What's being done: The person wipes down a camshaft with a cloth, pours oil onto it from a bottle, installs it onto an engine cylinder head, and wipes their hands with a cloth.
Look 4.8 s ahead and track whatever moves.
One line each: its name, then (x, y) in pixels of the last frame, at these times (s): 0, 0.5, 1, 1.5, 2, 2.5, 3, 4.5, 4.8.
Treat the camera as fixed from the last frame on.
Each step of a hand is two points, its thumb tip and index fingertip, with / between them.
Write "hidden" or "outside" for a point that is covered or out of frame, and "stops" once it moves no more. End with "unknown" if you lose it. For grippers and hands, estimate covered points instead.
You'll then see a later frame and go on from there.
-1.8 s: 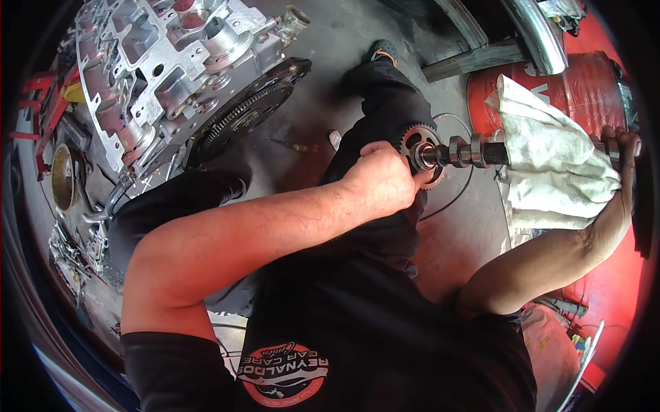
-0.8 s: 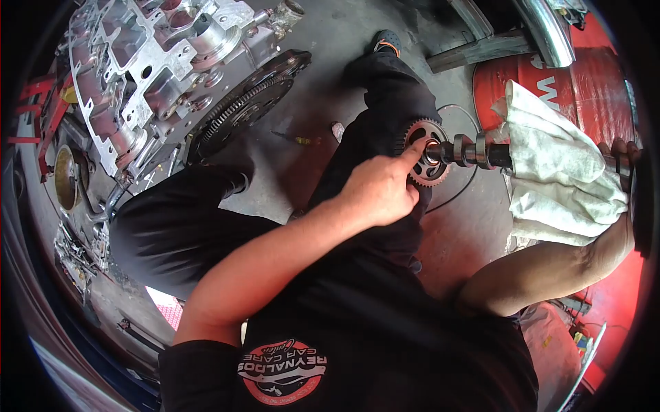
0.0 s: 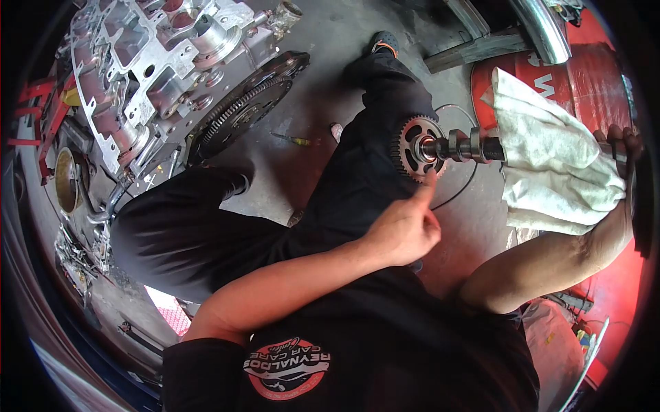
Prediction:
steel camshaft with gear: (531, 150) (521, 184) (519, 187) (520, 179) (523, 165) (523, 161) (527, 166) (372, 16) (342, 6)
white wiping cloth: (552, 160) (530, 249) (529, 255) (537, 238) (542, 201) (545, 198) (536, 204) (413, 214) (412, 214)
left hand: (431, 230)/(426, 167) (405, 154)/(431, 142) (398, 163)/(422, 141) (411, 208)/(410, 144) (434, 232)/(418, 165) (433, 226)/(414, 160) (367, 181)/(342, 112) (453, 12)/outside (438, 14)/outside

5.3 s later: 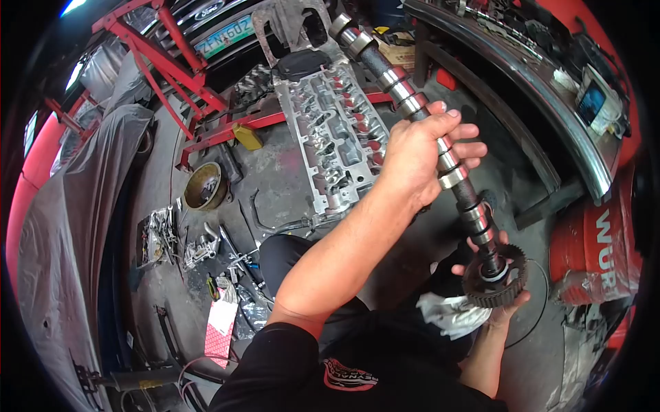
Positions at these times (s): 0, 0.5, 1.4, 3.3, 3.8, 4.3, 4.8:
steel camshaft with gear: (433, 139) (388, 129) (376, 120) hidden hidden hidden (365, 124)
white wiping cloth: (454, 313) (396, 310) (404, 301) hidden hidden hidden (423, 243)
left hand: (451, 113)/(443, 109) (406, 102)/(398, 109) (338, 18)/(321, 8) unknown
right hand: (529, 297)/(501, 234) (436, 262)/(402, 243) (441, 246)/(409, 232) unknown

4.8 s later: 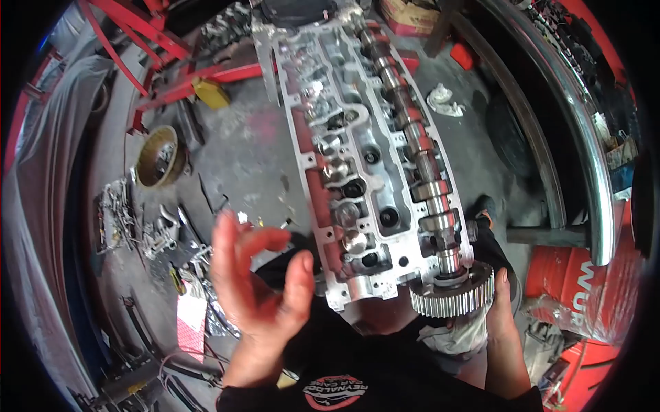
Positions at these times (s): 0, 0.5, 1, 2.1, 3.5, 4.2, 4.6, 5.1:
steel camshaft with gear: (415, 139) (415, 139) (415, 139) (415, 139) (415, 139) (415, 139) (410, 124) (413, 143)
white wiping cloth: (456, 334) (446, 342) (438, 334) hidden (448, 248) (491, 74) (401, 47) (399, 47)
left hand: (306, 253)/(221, 207) (421, 345)/(430, 329) (416, 347)/(428, 323) (322, 354)/(330, 348) (301, 378)/(289, 379) (437, 307)/(431, 283) (403, 317)/(434, 256) (413, 307)/(434, 257)
right hand: (509, 266)/(461, 262) (499, 290)/(466, 288) (462, 322)/(449, 305) (417, 276)/(409, 272) (442, 242)/(438, 235) (488, 61)/(468, 45) (353, 26)/(361, 21) (349, 35)/(353, 29)

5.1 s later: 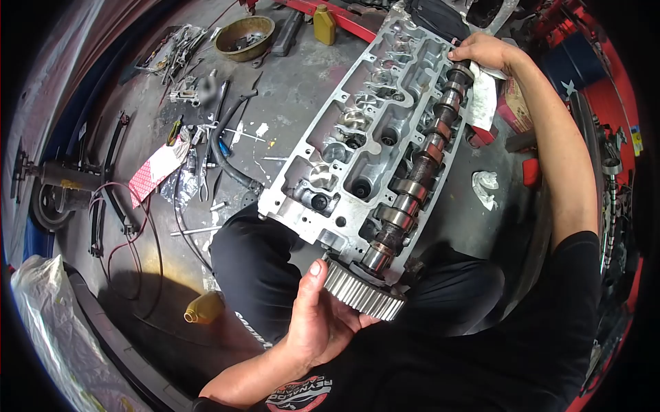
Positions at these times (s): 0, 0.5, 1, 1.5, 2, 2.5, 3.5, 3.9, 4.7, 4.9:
steel camshaft with gear: (429, 157) (429, 160) (430, 163) (428, 164) (421, 159) (375, 141) (376, 141) (376, 144) (390, 147) (391, 147)
white wiping cloth: (482, 98) (479, 98) (474, 99) (472, 99) (481, 91) (463, 72) (465, 82) (465, 82) (516, 102) (490, 192)
left hand: (315, 257)/(369, 251) (344, 287)/(368, 255) (361, 305)/(330, 252) (368, 311)/(329, 252) (346, 309)/(337, 255) (280, 294)/(294, 252) (274, 278)/(290, 239) (270, 280)/(284, 239) (294, 292)/(278, 237) (291, 293)/(279, 239)
right hand: (451, 58)/(460, 59) (454, 54)/(463, 64) (461, 57)/(457, 58) (461, 57)/(458, 59) (466, 42)/(464, 46) (426, 23)/(432, 32) (443, 39)/(444, 45) (446, 42)/(447, 48) (507, 59)/(512, 50) (496, 161)/(493, 126)

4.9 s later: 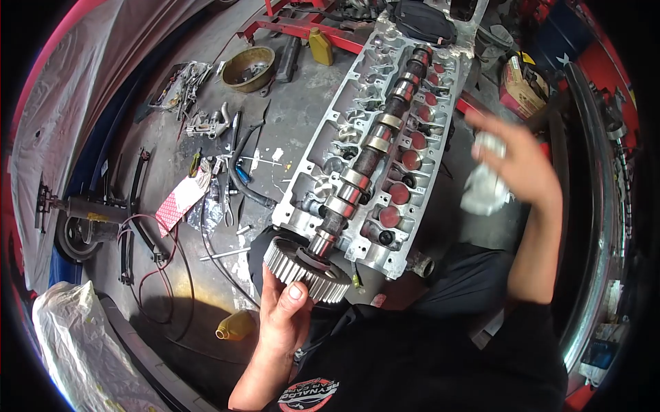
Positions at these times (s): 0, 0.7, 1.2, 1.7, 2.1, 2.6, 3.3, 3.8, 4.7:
white wiping cloth: (487, 180) (430, 322) stops
open yellow oil bottle: (236, 327) (236, 327) (236, 327) (236, 327) (236, 327) (236, 327) (236, 327) (208, 310) (248, 138)
left hand: (296, 284)/(290, 244) (290, 293)/(287, 241) (292, 292)/(291, 247) (288, 287)/(288, 241) (292, 287)/(289, 241) (297, 281)/(296, 241) (210, 329)/(194, 340) (213, 309)/(198, 310) (292, 167)/(299, 152)
right hand: (480, 148)/(472, 115) (426, 358)/(426, 343) (375, 272)/(407, 229) (394, 263)/(400, 219) (359, 247)/(350, 194) (366, 245)/(349, 191) (350, 240)/(351, 181) (351, 244)/(360, 194) (364, 252)/(365, 201)

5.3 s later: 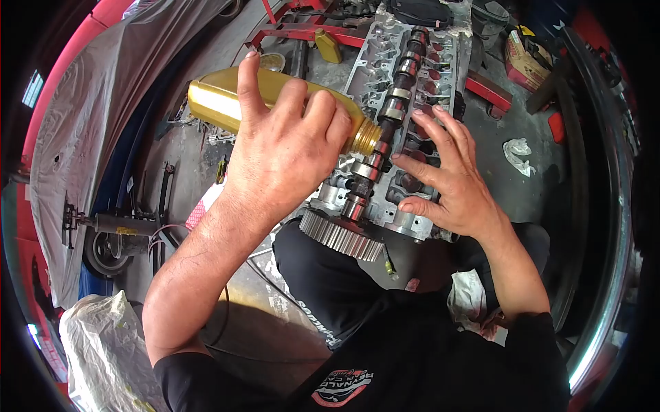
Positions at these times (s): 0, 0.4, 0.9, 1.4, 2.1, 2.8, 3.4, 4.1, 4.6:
steel camshaft with gear: (392, 115) (392, 115) (387, 128) (413, 140) (423, 144) (420, 138) stops
open yellow oil bottle: (278, 108) (292, 125) (222, 145) (288, 156) (323, 151) (325, 129) (324, 129) (322, 125) (334, 126)
left hand: (314, 127)/(332, 110) (292, 149)/(286, 102) (240, 159)/(205, 124) (275, 183)/(275, 124) (334, 169)/(360, 133) (356, 154)/(383, 128) (362, 156)/(384, 126) (359, 152)/(383, 126) (362, 155)/(390, 129)
right hand: (403, 208)/(403, 162) (391, 225)/(397, 161) (343, 267)/(334, 242) (400, 280)/(394, 260) (412, 293)/(417, 251) (425, 227)/(412, 191) stops

